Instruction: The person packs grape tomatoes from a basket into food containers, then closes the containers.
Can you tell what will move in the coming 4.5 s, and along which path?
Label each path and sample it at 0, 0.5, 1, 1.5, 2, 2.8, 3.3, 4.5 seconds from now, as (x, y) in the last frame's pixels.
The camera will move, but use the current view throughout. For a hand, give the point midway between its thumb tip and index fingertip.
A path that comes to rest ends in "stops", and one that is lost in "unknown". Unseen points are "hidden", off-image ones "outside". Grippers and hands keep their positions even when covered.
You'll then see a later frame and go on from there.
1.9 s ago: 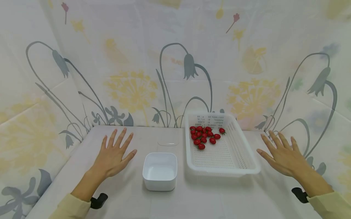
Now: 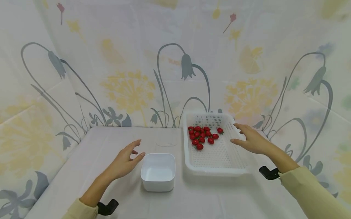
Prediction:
left hand: (145, 147) (147, 152) (148, 157) (149, 161) stops
right hand: (233, 132) (225, 128) (220, 129) (216, 133) (213, 136) (209, 143) (207, 141) (210, 136)

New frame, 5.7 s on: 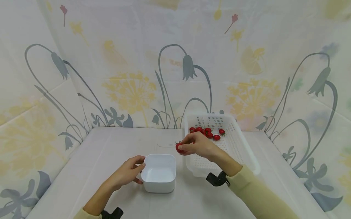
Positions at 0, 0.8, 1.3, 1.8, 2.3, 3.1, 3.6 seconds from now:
red grape tomato: (180, 147) (159, 162) (154, 165) (154, 168) (152, 172) stops
right hand: (181, 147) (160, 161) (156, 165) (156, 170) (156, 171) (182, 143) (201, 134)

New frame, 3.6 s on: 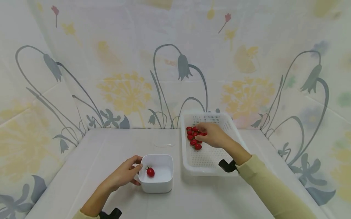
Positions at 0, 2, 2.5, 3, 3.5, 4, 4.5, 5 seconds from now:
red grape tomato: (198, 147) (197, 149) (194, 146) (191, 146) (191, 145) (190, 144) (177, 149) (166, 156)
right hand: (197, 133) (198, 149) (196, 148) (192, 146) (193, 145) (191, 144) (179, 149) (168, 157)

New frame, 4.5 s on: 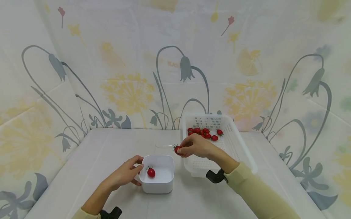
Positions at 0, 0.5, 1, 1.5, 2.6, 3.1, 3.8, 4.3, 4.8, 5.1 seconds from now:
red grape tomato: (178, 150) (167, 157) (162, 161) (156, 165) (152, 170) stops
right hand: (180, 150) (169, 157) (164, 162) (158, 167) (156, 170) (156, 166) (172, 157) (191, 151) (209, 137) (214, 134)

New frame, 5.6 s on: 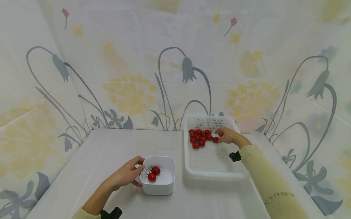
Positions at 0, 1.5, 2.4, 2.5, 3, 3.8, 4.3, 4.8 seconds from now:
red grape tomato: (216, 140) (214, 147) (211, 144) (210, 144) (208, 143) (200, 145) (193, 148) (185, 150)
right hand: (218, 138) (215, 146) (210, 142) (210, 142) (208, 141) (200, 144) (195, 146) (185, 150)

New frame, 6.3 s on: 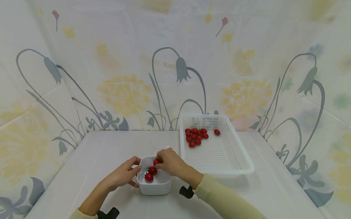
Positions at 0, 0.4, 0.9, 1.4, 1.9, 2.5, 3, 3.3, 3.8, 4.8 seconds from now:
red grape tomato: (157, 163) (155, 167) (154, 171) stops
right hand: (158, 165) (156, 169) (155, 171) (160, 165) (175, 158) (192, 148) (203, 139) (204, 138) (201, 141) (199, 147)

